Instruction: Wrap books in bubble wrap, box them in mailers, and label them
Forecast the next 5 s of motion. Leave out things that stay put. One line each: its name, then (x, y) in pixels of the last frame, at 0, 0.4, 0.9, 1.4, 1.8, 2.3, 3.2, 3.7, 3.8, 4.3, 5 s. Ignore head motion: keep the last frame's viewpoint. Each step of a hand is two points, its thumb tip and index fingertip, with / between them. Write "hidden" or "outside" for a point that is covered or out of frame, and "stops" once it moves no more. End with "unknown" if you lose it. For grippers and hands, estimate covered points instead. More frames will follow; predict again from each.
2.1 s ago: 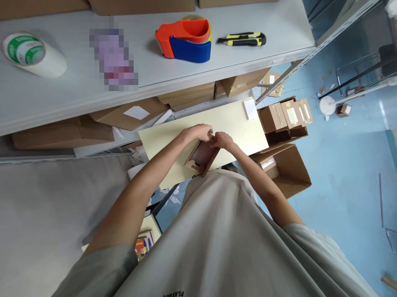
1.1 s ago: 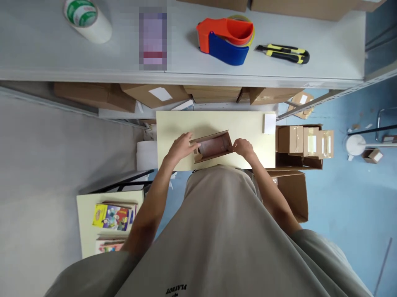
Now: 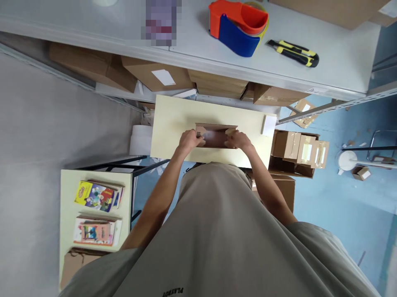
orange and blue tape dispenser: (238, 27) (238, 27) (238, 27) (238, 27) (238, 27) (238, 27) (238, 27) (235, 29) (234, 32) (209, 106) (187, 143)
left hand: (202, 138)/(198, 137) (203, 144)/(195, 122) (203, 142)/(202, 125) (203, 142)/(204, 136) (203, 142)/(215, 140) (202, 141)/(213, 139) (206, 137)/(215, 136) (218, 56)/(229, 42) (217, 63)/(225, 49) (201, 123)/(202, 122) (170, 133)/(177, 135)

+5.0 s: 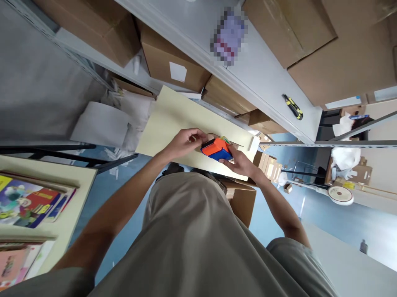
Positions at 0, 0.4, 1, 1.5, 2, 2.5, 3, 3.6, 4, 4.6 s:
orange and blue tape dispenser: (216, 149) (220, 151) (245, 149) (242, 147) (241, 148) (237, 151) (238, 148) (246, 145) (252, 157) (243, 159)
left hand: (210, 138)/(206, 140) (207, 144)/(204, 147) (200, 139)/(196, 144) (203, 142)/(202, 146) (213, 156)/(209, 138) (219, 157)/(213, 137) (221, 153)/(227, 132) (218, 149)/(221, 131) (216, 150)/(220, 136) (218, 152)/(218, 143)
right hand: (219, 160)/(221, 152) (218, 153)/(228, 157) (237, 148)/(258, 155) (233, 145)/(255, 151) (234, 146)/(255, 153) (231, 150)/(249, 157) (231, 146)/(249, 154) (238, 143)/(256, 150) (244, 156)/(258, 161) (240, 158)/(243, 160)

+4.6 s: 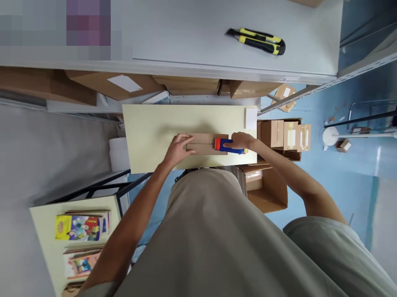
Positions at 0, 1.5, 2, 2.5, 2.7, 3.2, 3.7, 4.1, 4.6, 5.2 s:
small brown cardboard mailer box: (207, 144) (212, 144) (207, 142) (173, 130) (170, 132) stops
orange and blue tape dispenser: (228, 145) (236, 142) (235, 140) (212, 141) (203, 142) (201, 169) (216, 177) (223, 174) (222, 163) (221, 141)
left hand: (197, 149)/(194, 138) (210, 150)/(206, 135) (195, 141)/(187, 138) (159, 144)/(155, 143) (152, 148)/(149, 145) (179, 177)/(180, 167) (203, 186)/(205, 183) (212, 181)/(212, 179) (203, 166)/(201, 166) (185, 146)/(184, 148)
right hand: (223, 147)/(232, 146) (234, 141)/(237, 147) (237, 135)/(237, 146) unknown

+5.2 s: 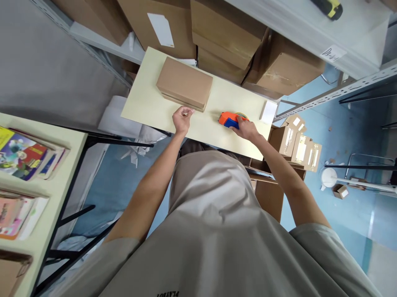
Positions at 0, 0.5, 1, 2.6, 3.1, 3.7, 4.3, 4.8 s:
small brown cardboard mailer box: (184, 84) (184, 84) (184, 81) (195, 91) (196, 93) (194, 93) (197, 92) (199, 92)
orange and blue tape dispenser: (232, 120) (230, 118) (232, 124) (214, 113) (204, 128) (217, 119) (233, 117) (224, 100)
left hand: (193, 109)/(191, 111) (190, 104)/(189, 105) (204, 99)/(203, 103) (189, 101)/(179, 83) (206, 103)/(190, 81) (204, 113)/(199, 89) (204, 118)/(206, 101) (207, 121)/(210, 104)
right hand: (231, 127)/(237, 118) (227, 124)/(234, 118) (227, 127)/(234, 124) (219, 115)/(213, 112) (212, 131)/(205, 130) (223, 121)/(217, 119) (232, 120)/(232, 116) (221, 100)/(221, 103)

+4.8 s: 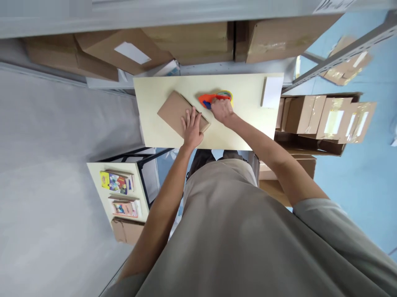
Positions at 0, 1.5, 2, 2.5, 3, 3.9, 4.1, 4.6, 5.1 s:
small brown cardboard mailer box: (182, 116) (179, 122) (186, 116) (188, 123) (200, 119) (209, 113) stops
orange and blue tape dispenser: (215, 100) outside stops
left hand: (204, 131)/(201, 112) (160, 93)/(160, 91) (159, 105)/(163, 115) (172, 118)/(174, 120) (182, 125)/(182, 121) (200, 113)/(193, 96) (214, 115)/(208, 99) (224, 114)/(220, 97) (258, 105)/(262, 91)
right hand: (209, 106)/(212, 104) (198, 106)/(206, 112) (207, 124)/(207, 125) (195, 123)/(201, 132) (207, 133)/(212, 127) (257, 106)/(264, 77) (255, 107)/(262, 79) (260, 108)/(260, 89) (261, 108)/(261, 88)

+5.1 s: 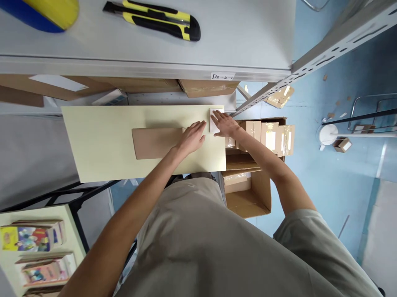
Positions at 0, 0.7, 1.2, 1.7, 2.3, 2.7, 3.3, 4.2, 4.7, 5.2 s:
white shipping label: (216, 120) (217, 106) (217, 104) (239, 94) (165, 142) (98, 163) (20, 175) (1, 186) (5, 188) (30, 184)
left hand: (203, 136)/(206, 123) (212, 130)/(215, 117) (214, 127)/(214, 113) (221, 128)/(220, 115) (151, 159)/(151, 161) (87, 181)/(94, 180) (16, 192)/(32, 191) (19, 196)/(36, 193) (9, 156)/outside (33, 147)/(41, 149)
right hand: (211, 135)/(209, 118) (218, 93)/(220, 96) (215, 91)/(216, 95) (243, 106)/(239, 107) (183, 130)/(191, 134) (120, 148)/(141, 148) (38, 160)/(80, 156) (26, 190)/(38, 191) (33, 189)/(36, 192) (53, 188)/(63, 191)

